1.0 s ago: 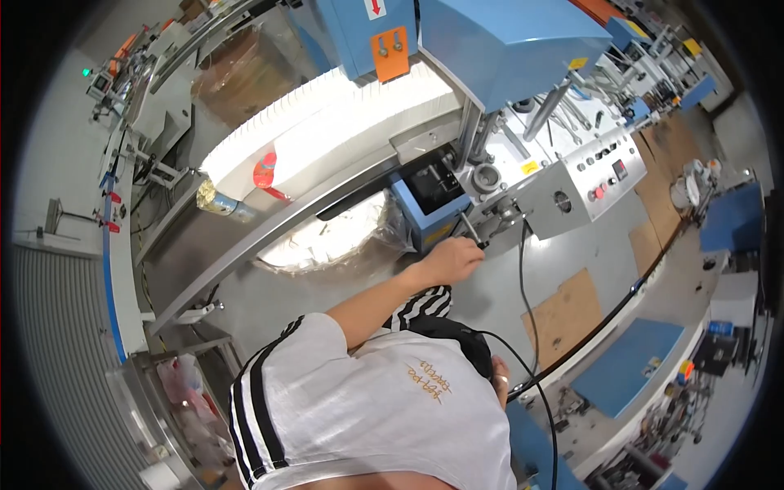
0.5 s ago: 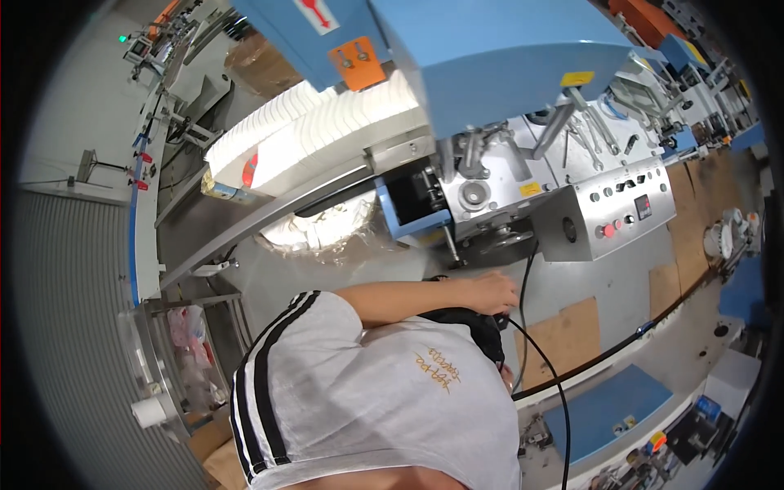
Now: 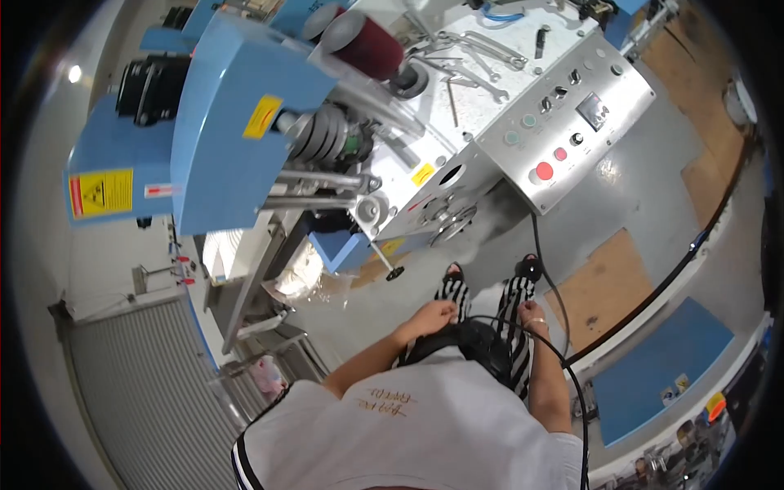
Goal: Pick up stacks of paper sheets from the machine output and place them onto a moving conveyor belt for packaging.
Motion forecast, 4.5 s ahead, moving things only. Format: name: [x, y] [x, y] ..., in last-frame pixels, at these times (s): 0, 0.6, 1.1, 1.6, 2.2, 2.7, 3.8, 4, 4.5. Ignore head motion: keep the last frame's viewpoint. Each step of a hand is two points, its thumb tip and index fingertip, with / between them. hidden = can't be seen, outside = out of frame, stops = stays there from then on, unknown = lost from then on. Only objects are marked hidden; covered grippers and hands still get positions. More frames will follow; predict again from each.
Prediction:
left hand: [450, 313]/[454, 314] [466, 326]/[463, 324] [451, 341]/[450, 340] [475, 323]/[474, 320] [571, 216]/[572, 212] outside outside outside outside
right hand: [520, 304]/[522, 306] [492, 329]/[512, 310] [491, 337]/[503, 320] [514, 322]/[524, 316] [598, 285]/[596, 289] [660, 140]/[657, 139] [604, 75]/[599, 64] [602, 75]/[599, 67] [610, 79]/[606, 73]

